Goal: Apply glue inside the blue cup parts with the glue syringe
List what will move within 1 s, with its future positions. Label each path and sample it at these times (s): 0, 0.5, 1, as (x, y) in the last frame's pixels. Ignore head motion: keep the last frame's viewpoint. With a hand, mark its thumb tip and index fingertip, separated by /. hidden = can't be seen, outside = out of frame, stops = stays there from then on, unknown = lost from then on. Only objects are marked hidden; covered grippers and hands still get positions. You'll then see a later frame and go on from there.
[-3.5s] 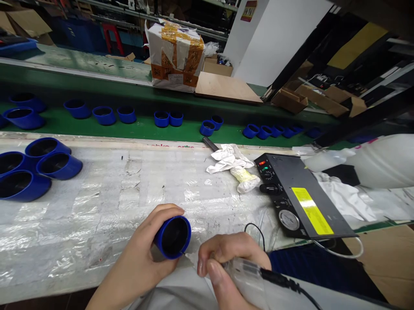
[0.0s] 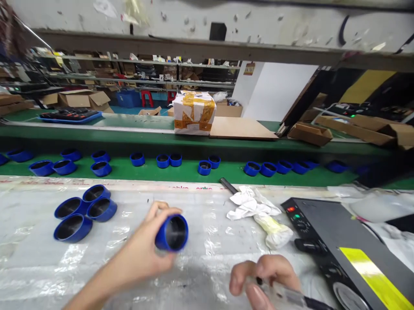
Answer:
blue cup part: (173, 232) (198, 297) (199, 300)
left hand: (166, 243)/(178, 211) outside/(216, 270) outside/(220, 271)

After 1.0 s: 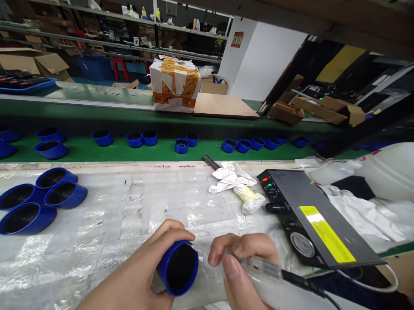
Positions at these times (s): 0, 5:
blue cup part: (179, 268) (62, 146)
left hand: (182, 294)/(200, 239) (79, 151)/(72, 141)

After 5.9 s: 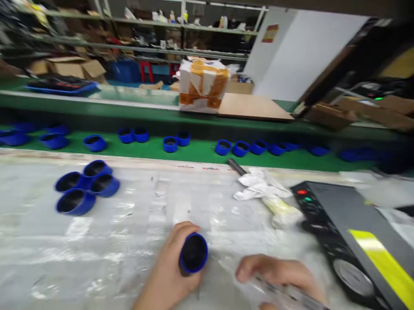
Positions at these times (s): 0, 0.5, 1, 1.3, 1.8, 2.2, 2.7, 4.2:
clear glue syringe with cable: hidden (274, 290) (271, 293) (275, 300) outside outside outside (251, 304)
left hand: (196, 266)/(202, 231) (191, 265)/(203, 233) (191, 266)/(204, 235) (192, 264)/(204, 235) (191, 263)/(204, 234) (192, 264)/(204, 235) (188, 271)/(204, 235) (194, 268)/(206, 237)

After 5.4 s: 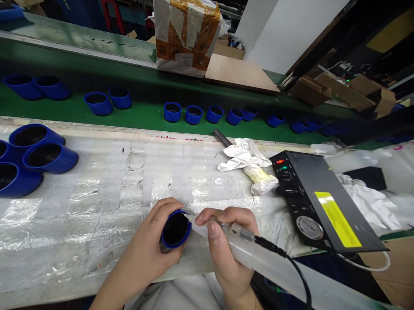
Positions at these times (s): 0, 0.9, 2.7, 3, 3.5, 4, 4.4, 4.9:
clear glue syringe with cable: (245, 247) (261, 246) (256, 249) (240, 238) (236, 236) (242, 241) (246, 250) (247, 264)
blue cup part: (175, 230) (164, 229) (19, 95) stops
blue cup part: (52, 87) (52, 87) (172, 219) stops
left hand: (171, 235)/(184, 208) (169, 244)/(168, 207) (175, 223)/(175, 198) (171, 228)/(178, 201) stops
right hand: (206, 223)/(219, 223) (241, 223)/(242, 220) (226, 226)/(229, 225) (207, 217)/(214, 216) (206, 212)/(212, 212) (204, 218)/(215, 217) (207, 225)/(218, 225) (208, 234)/(217, 238)

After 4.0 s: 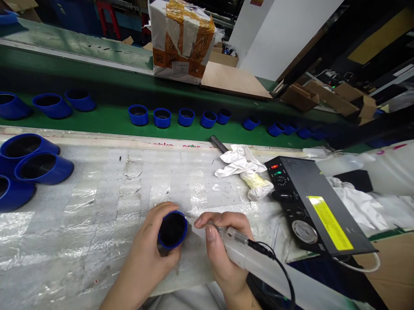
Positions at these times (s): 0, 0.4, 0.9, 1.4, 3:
clear glue syringe with cable: (241, 251) (245, 259) (246, 274) (241, 284) (207, 309)
right hand: (203, 227)/(214, 226) (206, 234)/(217, 235) (207, 243)/(216, 248) (204, 251)/(214, 256) (176, 267)/(179, 278)

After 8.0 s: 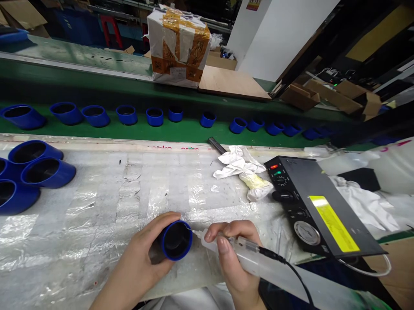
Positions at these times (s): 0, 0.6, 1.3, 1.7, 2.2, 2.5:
clear glue syringe with cable: (251, 257) (254, 280) (248, 301) (240, 308) (230, 309) (225, 300)
left hand: (167, 251)/(180, 219) (170, 249)/(181, 218) (171, 249)/(181, 217) (170, 250)/(182, 217) (164, 258)/(183, 218) (176, 252)/(184, 219)
right hand: (222, 233)/(225, 235) (219, 252)/(228, 256) (214, 268)/(221, 273) (205, 274)/(213, 279) (190, 275)/(201, 283) (185, 270)/(196, 273)

